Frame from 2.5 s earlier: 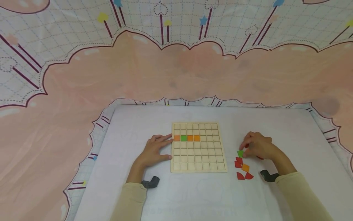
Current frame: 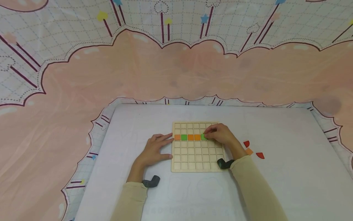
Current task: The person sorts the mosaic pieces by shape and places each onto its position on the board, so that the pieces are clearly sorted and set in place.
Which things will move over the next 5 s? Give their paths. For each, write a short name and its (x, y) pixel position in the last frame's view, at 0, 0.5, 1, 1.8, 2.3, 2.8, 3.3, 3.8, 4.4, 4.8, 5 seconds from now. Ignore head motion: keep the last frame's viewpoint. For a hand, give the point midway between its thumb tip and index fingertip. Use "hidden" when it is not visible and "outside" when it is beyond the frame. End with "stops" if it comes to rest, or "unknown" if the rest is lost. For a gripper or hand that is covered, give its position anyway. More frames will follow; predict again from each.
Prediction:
pale orange square tile: (249, 151) (249, 151) (249, 151) (249, 151) (249, 151) (249, 151) (249, 151) (249, 150) (245, 142) (231, 131) (221, 132)
right hand: (201, 135) (200, 136) (201, 138) (209, 138) (232, 142) (242, 151) (243, 152) (244, 151) (239, 141) (225, 131) (217, 132)

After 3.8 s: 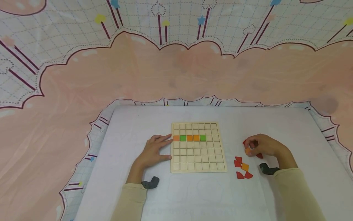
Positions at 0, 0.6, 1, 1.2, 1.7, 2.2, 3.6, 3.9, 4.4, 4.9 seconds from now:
pale orange square tile: (248, 150) (244, 142) (229, 132) (219, 132) (211, 135) (210, 138) stops
right hand: (243, 151) (238, 141) (224, 132) (216, 132) (206, 135) (205, 137) (207, 137) (211, 138) (225, 147) (237, 162)

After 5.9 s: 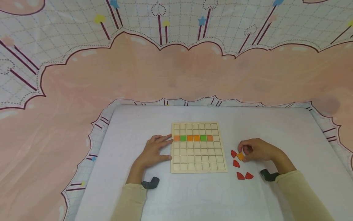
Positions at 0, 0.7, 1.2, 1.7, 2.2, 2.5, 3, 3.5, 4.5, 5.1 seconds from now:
bright orange square tile: (240, 157) (240, 154) (241, 149) (232, 144) (220, 135) (218, 134) (216, 136) stops
right hand: (237, 157) (237, 155) (237, 150) (228, 145) (215, 133) (214, 131) (212, 133) (212, 135) (213, 137) (213, 137)

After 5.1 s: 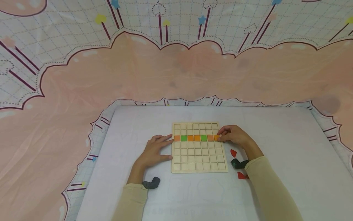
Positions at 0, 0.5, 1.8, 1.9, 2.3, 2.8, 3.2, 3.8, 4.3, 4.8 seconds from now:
red quarter-circle tile: hidden (251, 147) (248, 145) (248, 145) (248, 144) (242, 139) (216, 136) (185, 142) (178, 143) (178, 145)
right hand: (214, 137) (228, 132) (245, 146) (244, 146) (243, 146) (235, 141) (210, 138) (182, 140) (176, 141) (175, 143)

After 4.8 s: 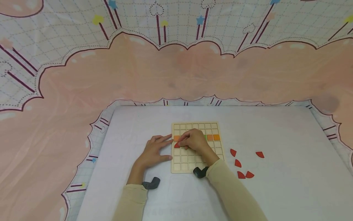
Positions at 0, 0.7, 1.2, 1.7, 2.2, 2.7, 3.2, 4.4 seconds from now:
right hand: (175, 143) (175, 144) (178, 142) (190, 138) (212, 138) (225, 147) (228, 152) (228, 150)

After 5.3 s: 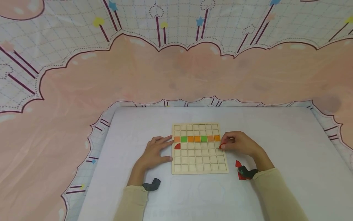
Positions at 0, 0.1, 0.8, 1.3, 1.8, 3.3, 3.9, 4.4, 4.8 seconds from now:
red quarter-circle tile: (221, 147) (217, 146) (189, 145) (184, 145) stops
right hand: (217, 147) (213, 146) (186, 144) (180, 144) (181, 145) (181, 146) (200, 145) (229, 151) (236, 160)

